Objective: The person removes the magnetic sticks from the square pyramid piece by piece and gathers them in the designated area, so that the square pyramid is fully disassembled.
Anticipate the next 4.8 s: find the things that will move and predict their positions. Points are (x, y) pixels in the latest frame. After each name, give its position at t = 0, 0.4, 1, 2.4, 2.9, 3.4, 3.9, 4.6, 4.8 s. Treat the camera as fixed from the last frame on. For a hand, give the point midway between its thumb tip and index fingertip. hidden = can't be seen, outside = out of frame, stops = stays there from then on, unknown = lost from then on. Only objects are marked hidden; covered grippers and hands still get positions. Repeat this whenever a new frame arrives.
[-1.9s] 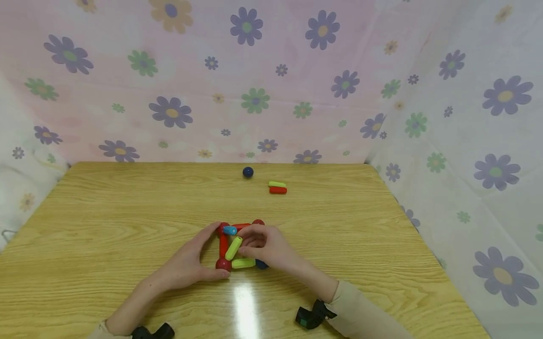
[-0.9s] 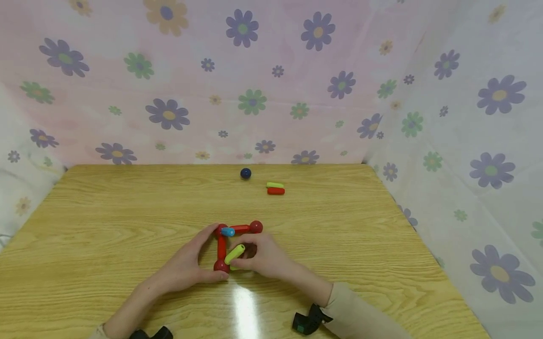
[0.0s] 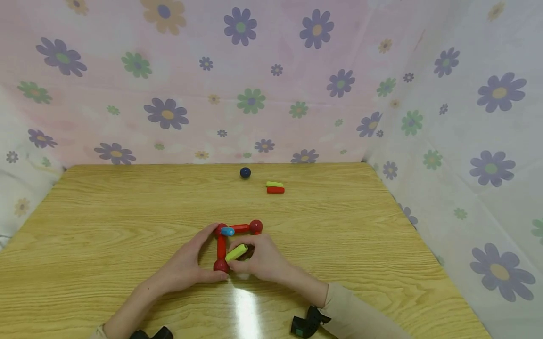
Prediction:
yellow magnetic stick: (237, 252) (237, 251) (242, 245) (272, 209) (274, 201) (276, 198) (277, 197) stops
right hand: (232, 263) (233, 260) (237, 251) (274, 209) (277, 202) (282, 199) (284, 196) stops

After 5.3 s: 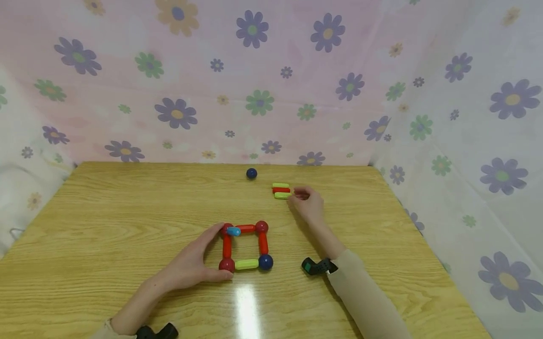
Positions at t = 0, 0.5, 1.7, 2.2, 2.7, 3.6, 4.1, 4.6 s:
light blue magnetic stick: (233, 231) (233, 231) (237, 228) (239, 230) (241, 227) (257, 222) (271, 215) (278, 208)
right hand: (295, 194) (264, 209) (234, 230) (235, 232) (238, 229) (257, 222) (272, 214) (281, 208)

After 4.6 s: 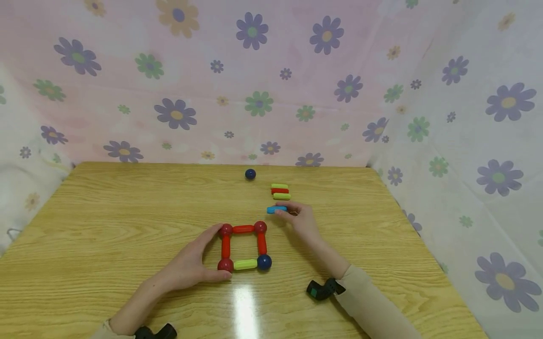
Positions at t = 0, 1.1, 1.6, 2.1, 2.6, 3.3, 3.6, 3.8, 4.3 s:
right hand: (280, 208) (288, 203) (290, 201) (293, 202) (288, 195) (266, 265) (263, 268) stops

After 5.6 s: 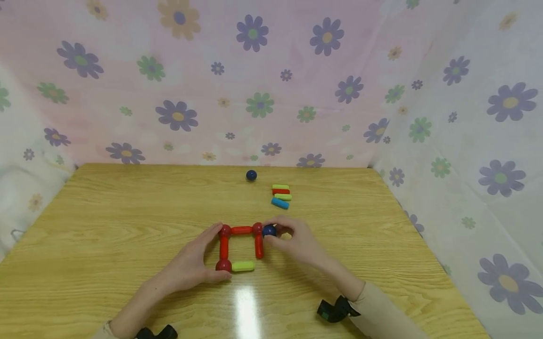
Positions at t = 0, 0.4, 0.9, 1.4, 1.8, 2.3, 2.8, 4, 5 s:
dark blue magnetic ball: (269, 231) (264, 205) (263, 187) (266, 176) (265, 174) (264, 175) (261, 175) stops
right hand: (268, 233) (265, 205) (266, 186) (269, 173) (268, 172) (266, 173) (267, 174) (275, 205) (262, 244)

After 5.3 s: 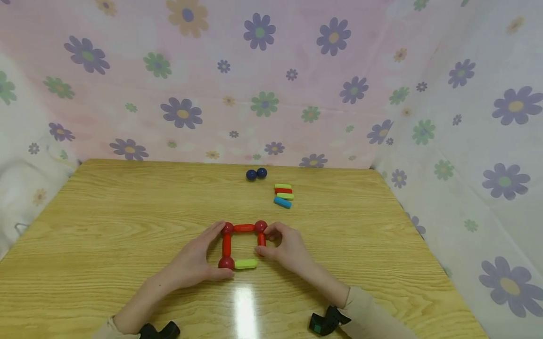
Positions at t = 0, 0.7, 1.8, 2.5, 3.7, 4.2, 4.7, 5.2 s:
red magnetic stick: (261, 243) (273, 239) (278, 233) (282, 225) (287, 212) (287, 211) stops
right hand: (264, 243) (274, 238) (273, 235) (278, 224) (291, 211) (292, 210) (294, 208) (295, 206)

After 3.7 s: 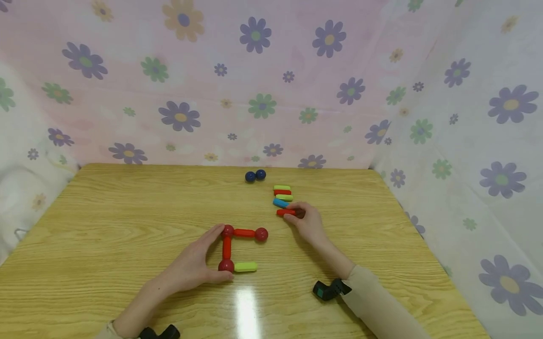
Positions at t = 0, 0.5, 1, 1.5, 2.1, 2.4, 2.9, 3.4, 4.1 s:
right hand: (290, 212) (291, 211) (292, 209) (294, 208) (290, 209) (270, 220) (259, 234) stops

